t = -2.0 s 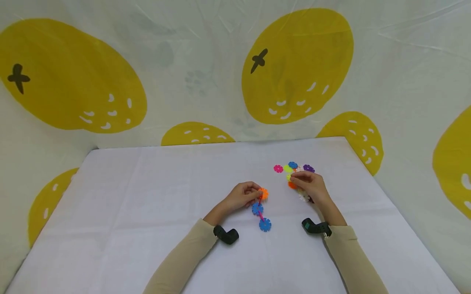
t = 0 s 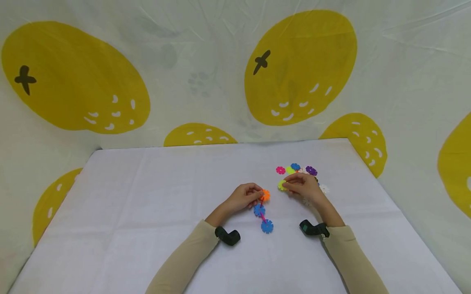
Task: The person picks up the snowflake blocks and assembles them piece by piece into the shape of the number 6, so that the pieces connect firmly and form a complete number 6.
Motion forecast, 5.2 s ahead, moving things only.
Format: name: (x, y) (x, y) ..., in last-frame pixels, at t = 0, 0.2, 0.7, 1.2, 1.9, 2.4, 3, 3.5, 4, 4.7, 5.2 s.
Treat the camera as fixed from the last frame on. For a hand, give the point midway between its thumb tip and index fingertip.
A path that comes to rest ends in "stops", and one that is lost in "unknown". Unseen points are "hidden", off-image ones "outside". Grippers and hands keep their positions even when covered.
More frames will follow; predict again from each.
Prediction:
yellow snowflake block: (283, 185) (278, 188) (273, 191) (271, 193) (270, 195) (269, 192) (268, 192) (267, 194) stops
right hand: (289, 184) (285, 186) (281, 191) (279, 193) (278, 196) (276, 192) (279, 192) (297, 187) stops

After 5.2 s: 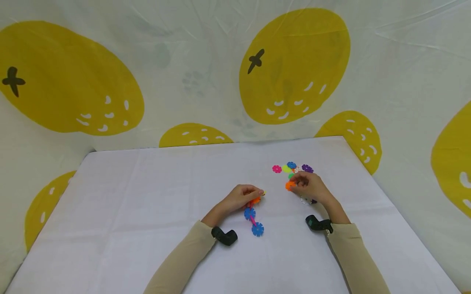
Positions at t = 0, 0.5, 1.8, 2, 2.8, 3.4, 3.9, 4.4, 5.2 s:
orange snowflake block: (290, 186) (286, 185) (268, 189) (267, 190) (261, 186) (259, 187) stops
right hand: (297, 186) (291, 181) (275, 187) (273, 187) (280, 185) (299, 182) (302, 180) (300, 181) (299, 183)

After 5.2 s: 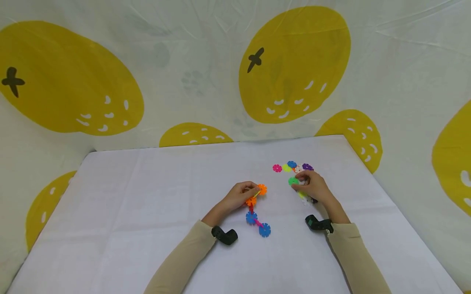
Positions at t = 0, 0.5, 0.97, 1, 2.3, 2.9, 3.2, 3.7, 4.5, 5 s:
chain of linked snowflake blocks: (252, 219) (254, 219) (253, 219) (253, 219) (254, 220) (255, 225) stops
yellow snowflake block: (257, 194) (256, 194) (257, 195) (257, 195) (256, 196) (252, 202) stops
orange snowflake block: (262, 189) (261, 189) (261, 190) (261, 190) (261, 190) (258, 197) stops
green snowflake block: (294, 182) (288, 183) (276, 188) (275, 188) (267, 188) (264, 192) stops
right hand: (300, 182) (295, 181) (284, 187) (283, 187) (275, 190) (271, 192) (273, 193) (290, 190) (306, 194) (303, 191)

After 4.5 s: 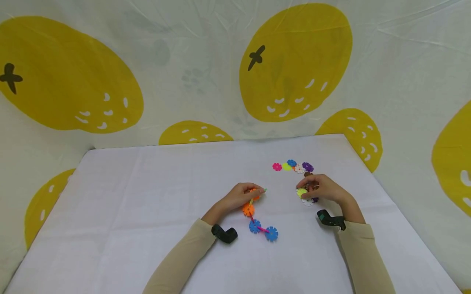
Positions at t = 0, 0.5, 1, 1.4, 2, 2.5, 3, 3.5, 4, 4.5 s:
yellow snowflake block: (302, 193) (300, 191) (297, 191) (297, 190) (298, 188) (295, 182) (278, 189) (274, 190) (271, 190) (270, 190)
right hand: (306, 193) (303, 190) (303, 190) (303, 189) (304, 186) (302, 180) (285, 186) (280, 186) (277, 187) (276, 187)

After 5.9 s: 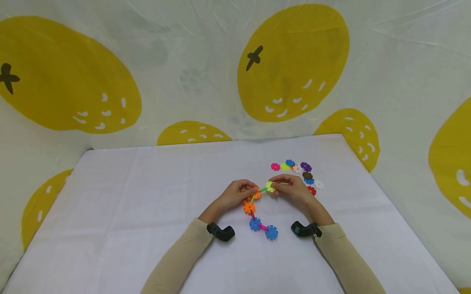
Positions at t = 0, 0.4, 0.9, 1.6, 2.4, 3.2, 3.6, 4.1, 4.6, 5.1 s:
chain of linked snowflake blocks: (255, 224) (255, 224) (260, 227) (264, 234) stops
yellow snowflake block: (252, 200) (252, 201) (252, 206) (251, 215) stops
orange snowflake block: (257, 195) (256, 196) (253, 198) (250, 206) stops
green snowflake block: (263, 189) (261, 191) (258, 192) (257, 198) stops
yellow snowflake block: (270, 187) (268, 188) (264, 188) (261, 193) stops
white snowflake block: hidden hidden hidden hidden (298, 184) (291, 184) (279, 189) (269, 190) stops
right hand: (276, 184) (274, 185) (274, 185) (283, 183) (303, 183) (298, 179) (286, 185) (277, 192) (275, 193) (274, 193)

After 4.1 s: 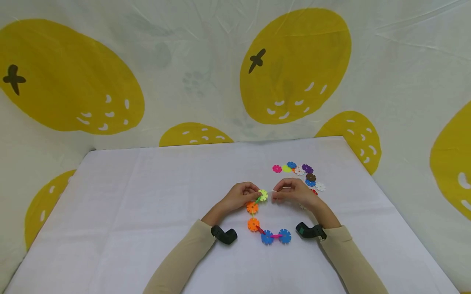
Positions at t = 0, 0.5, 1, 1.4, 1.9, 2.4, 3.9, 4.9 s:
green snowflake block: (258, 200) (256, 201) (256, 201) (253, 204) stops
yellow snowflake block: (263, 195) (261, 195) (261, 195) (257, 195) stops
white snowflake block: (271, 192) (268, 194) (268, 193) (265, 193) (263, 197) (262, 194) stops
dark gray snowflake block: (301, 188) (301, 188) (301, 188) (301, 188) (301, 188) (301, 188) (291, 187) (272, 191)
right hand: (279, 193) (276, 195) (275, 195) (273, 194) (284, 191) (301, 186) (297, 184) (279, 188)

